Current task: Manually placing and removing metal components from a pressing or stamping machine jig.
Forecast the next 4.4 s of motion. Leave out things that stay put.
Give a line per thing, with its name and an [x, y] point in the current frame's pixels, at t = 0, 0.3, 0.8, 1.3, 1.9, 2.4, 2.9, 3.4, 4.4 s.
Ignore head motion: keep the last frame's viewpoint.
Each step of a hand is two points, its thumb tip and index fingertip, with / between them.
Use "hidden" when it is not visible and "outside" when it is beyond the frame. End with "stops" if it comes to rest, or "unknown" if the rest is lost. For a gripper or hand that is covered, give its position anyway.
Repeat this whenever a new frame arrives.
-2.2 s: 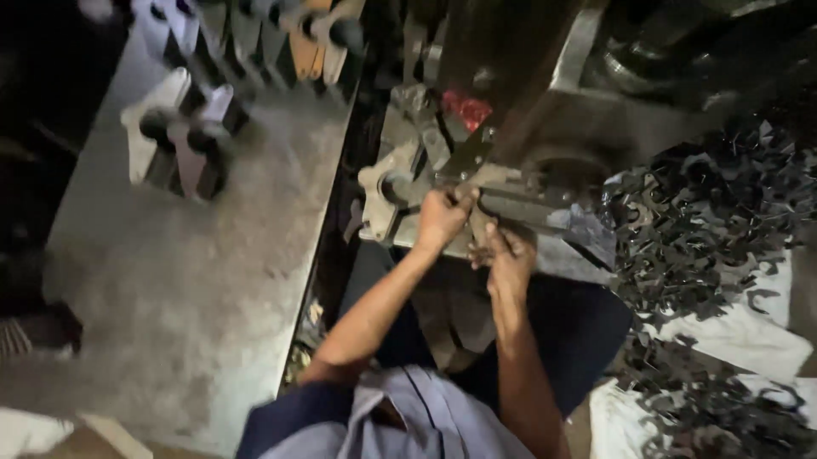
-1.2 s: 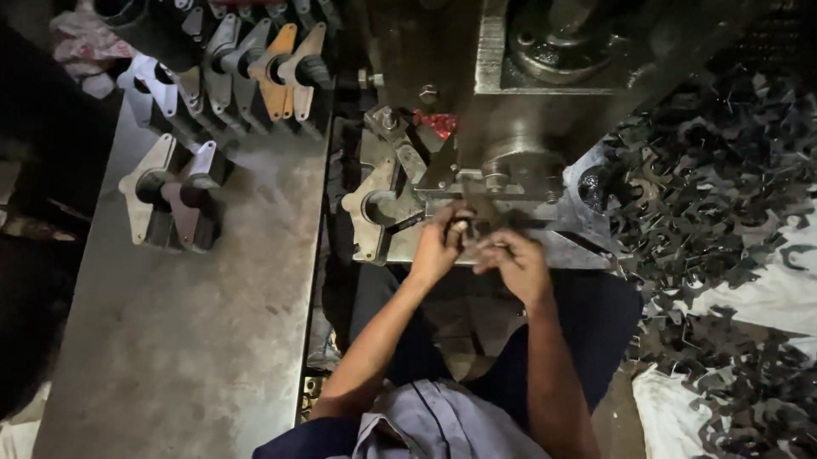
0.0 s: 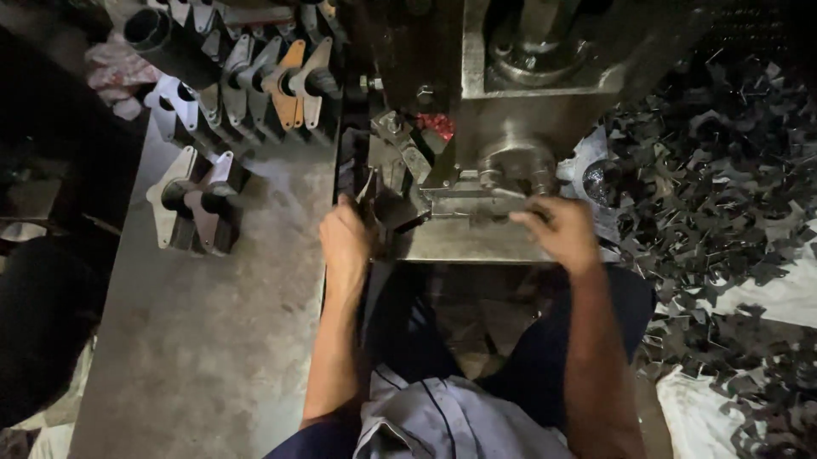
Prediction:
notched metal bracket plate: [370, 204] [456, 222] [472, 217] [495, 215] [504, 218] [512, 207] [523, 213] hidden hidden
notched metal bracket plate: hidden [369, 214] [369, 214] [369, 214] [369, 214] [377, 192] [376, 207] [467, 224] [494, 214]
left hand: [358, 208]/[352, 208] [445, 215]/[442, 222] [464, 208]/[457, 226] [476, 217]/[478, 198] [446, 243]/[449, 233] [365, 207]/[335, 193] [359, 198]/[352, 208] [457, 211]/[454, 230] [477, 242]/[471, 213]
right hand: [526, 217]/[528, 206] [576, 208]/[550, 208] [485, 231]/[479, 239] [526, 221]/[506, 217] [511, 232]/[505, 222] [509, 216]/[525, 198] [540, 211]/[547, 206] [483, 243]/[470, 247] [532, 224]/[501, 232]

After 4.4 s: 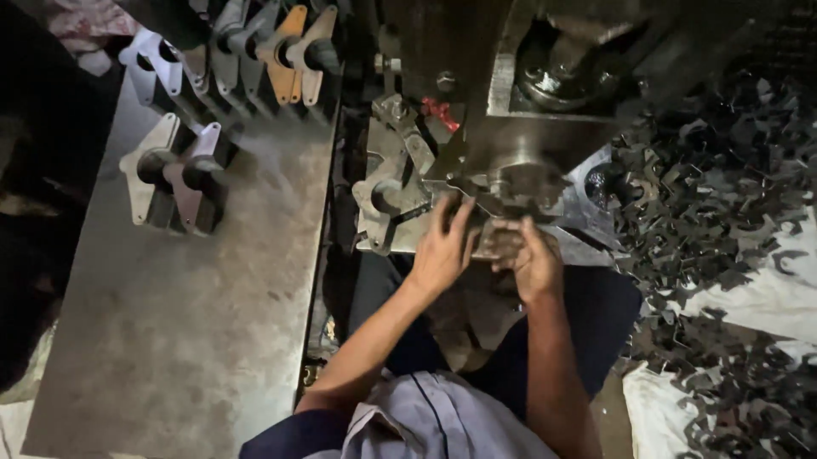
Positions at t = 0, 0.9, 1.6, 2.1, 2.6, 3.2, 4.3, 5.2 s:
notched metal bracket plate: [490, 207] [497, 207] [509, 191] hidden hidden hidden hidden hidden
notched metal bracket plate: [369, 198] [369, 198] [367, 191] [368, 196] [451, 218] [452, 208] [490, 203] [509, 191]
notched metal bracket plate: hidden hidden hidden hidden [360, 201] [360, 201] [360, 201] [371, 183]
left hand: [473, 233]/[470, 203] [426, 230]/[428, 220] [346, 184]/[343, 194] [350, 185]/[345, 188] [444, 205]/[442, 220] [443, 248]/[439, 243] [463, 235]/[469, 221] [361, 192]/[348, 201]
right hand: [528, 219]/[496, 224] [496, 225]/[494, 219] [511, 204]/[516, 198] [519, 233]/[507, 233] [463, 238]/[459, 247] [467, 223]/[466, 231] [493, 223]/[484, 217] [511, 204]/[515, 194]

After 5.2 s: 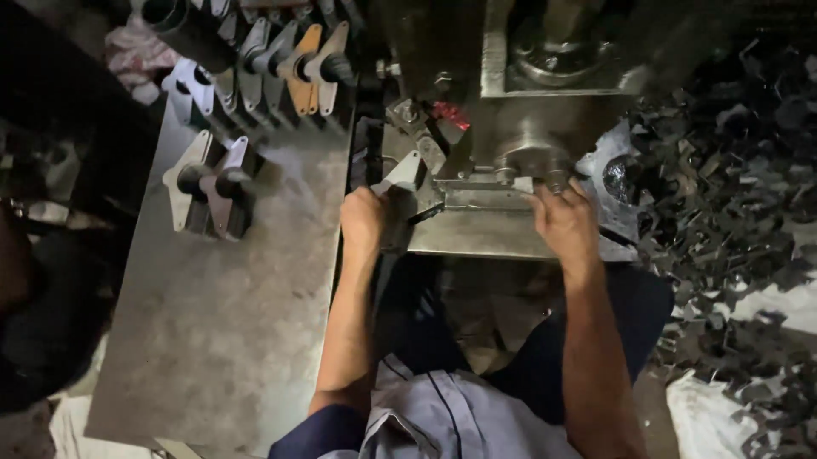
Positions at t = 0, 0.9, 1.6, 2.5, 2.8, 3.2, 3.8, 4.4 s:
notched metal bracket plate: [392, 185] [474, 208] [485, 205] [512, 208] [519, 210] [532, 195] hidden hidden
notched metal bracket plate: hidden [380, 207] [380, 207] [380, 207] [393, 193] [384, 203] [483, 216] [496, 209]
left hand: [383, 195]/[371, 204] [471, 209]/[464, 223] [476, 247]/[469, 224] [450, 244]/[452, 232] [387, 209]/[359, 188] [367, 191]/[359, 201] [478, 198]/[477, 214] [472, 253]/[462, 226]
right hand: [532, 199]/[535, 189] [489, 224]/[483, 234] [540, 217]/[499, 229] [519, 227]/[508, 219] [520, 219]/[529, 199] [539, 206]/[543, 198] [496, 243]/[490, 250] [530, 232]/[490, 243]

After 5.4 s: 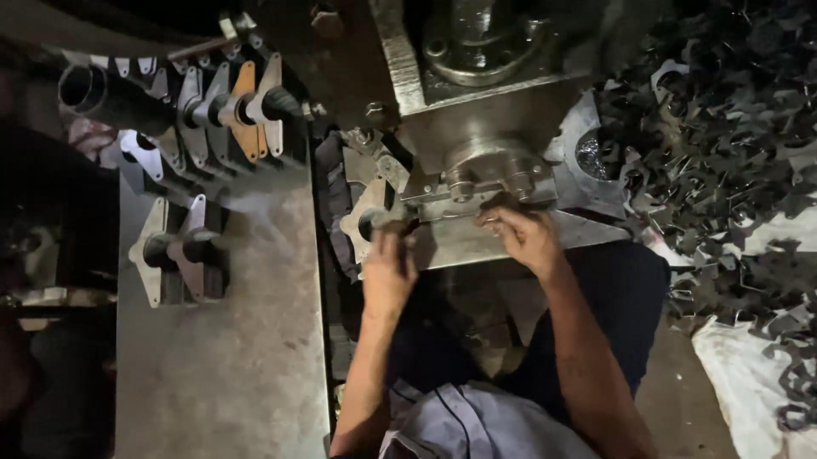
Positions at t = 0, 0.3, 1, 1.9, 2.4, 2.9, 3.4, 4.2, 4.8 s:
notched metal bracket plate: [356, 223] [367, 204] [445, 231] [452, 200] [476, 200] [472, 197] [481, 194] [459, 229] [436, 296]
left hand: [409, 245]/[400, 233] [364, 216]/[342, 223] [441, 224]/[436, 233] [449, 252]/[444, 250] [459, 221]/[450, 201] [455, 211]/[461, 205] [475, 274]/[482, 270] [475, 297]/[438, 242] [446, 354]/[403, 269]
right hand: [499, 219]/[484, 213] [497, 210]/[501, 188] [648, 171]/[610, 165] [477, 217]/[472, 222] [512, 202]/[492, 210] [484, 225]/[477, 224] [485, 211]/[475, 204] [486, 240]/[482, 237] [437, 317]/[435, 317]

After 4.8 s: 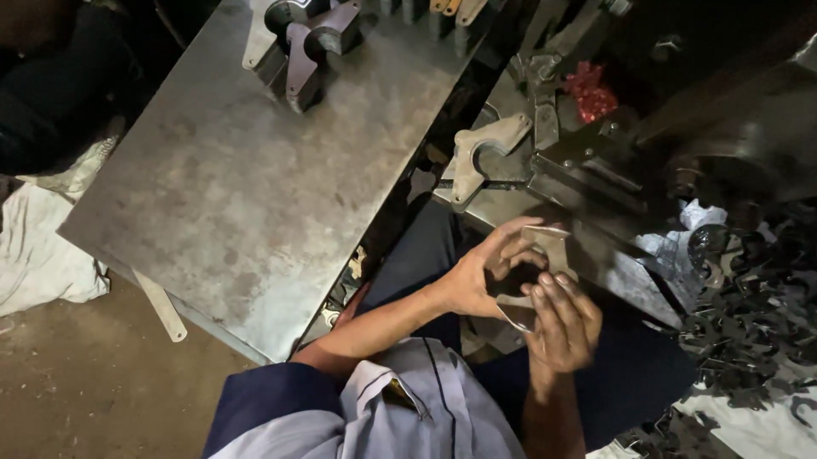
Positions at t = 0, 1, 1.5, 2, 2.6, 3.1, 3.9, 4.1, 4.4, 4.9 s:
notched metal bracket plate: [543, 270] [544, 291] [536, 326] hidden hidden hidden hidden hidden hidden hidden
notched metal bracket plate: [470, 148] [470, 148] [494, 144] [488, 131] [525, 218] [556, 204] [562, 191] [559, 189] [598, 209] [587, 214]
left hand: [521, 325]/[537, 225] [523, 335]/[540, 244] [470, 194]/[467, 158] [485, 134]/[463, 126] [532, 198]/[513, 199] [532, 218]/[521, 231] [530, 240]/[529, 239] [533, 238]/[535, 226] [574, 214]/[591, 187] [563, 221]/[578, 209]
right hand: [527, 286]/[534, 288] [534, 299]/[535, 303] [557, 337]/[558, 332] [676, 320]/[670, 307] [549, 254]/[519, 243] [563, 224]/[551, 233] [569, 217]/[552, 229] [577, 214]/[560, 222] [630, 239]/[592, 228] [589, 235]/[585, 228]

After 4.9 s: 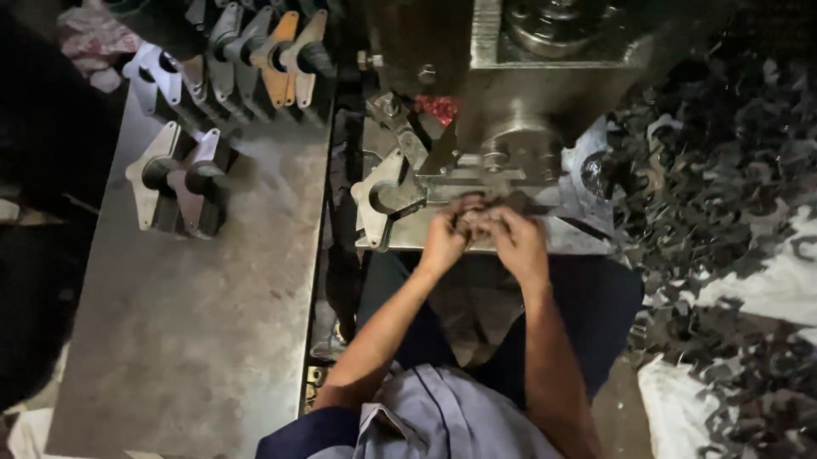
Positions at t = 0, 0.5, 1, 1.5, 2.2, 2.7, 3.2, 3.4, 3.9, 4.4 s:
notched metal bracket plate: [493, 200] [506, 184] [511, 175] [393, 283] outside outside outside outside [314, 424] [133, 441]
long flat metal strip: outside outside outside outside outside outside outside [277, 328] [408, 236] [433, 282]
left hand: [473, 218]/[480, 202] [486, 270]/[492, 267] [471, 266]/[475, 261] [422, 261]/[433, 245] outside outside outside outside/[272, 458] [366, 355]/[364, 342] [225, 322]/[266, 249]
right hand: [495, 219]/[489, 215] [495, 206]/[490, 200] [517, 183]/[524, 173] [426, 281]/[435, 278] [419, 288]/[424, 286] [411, 295]/[408, 289] [354, 342]/[340, 332] [325, 355]/[295, 323] [402, 299]/[402, 256] [499, 339]/[477, 299]

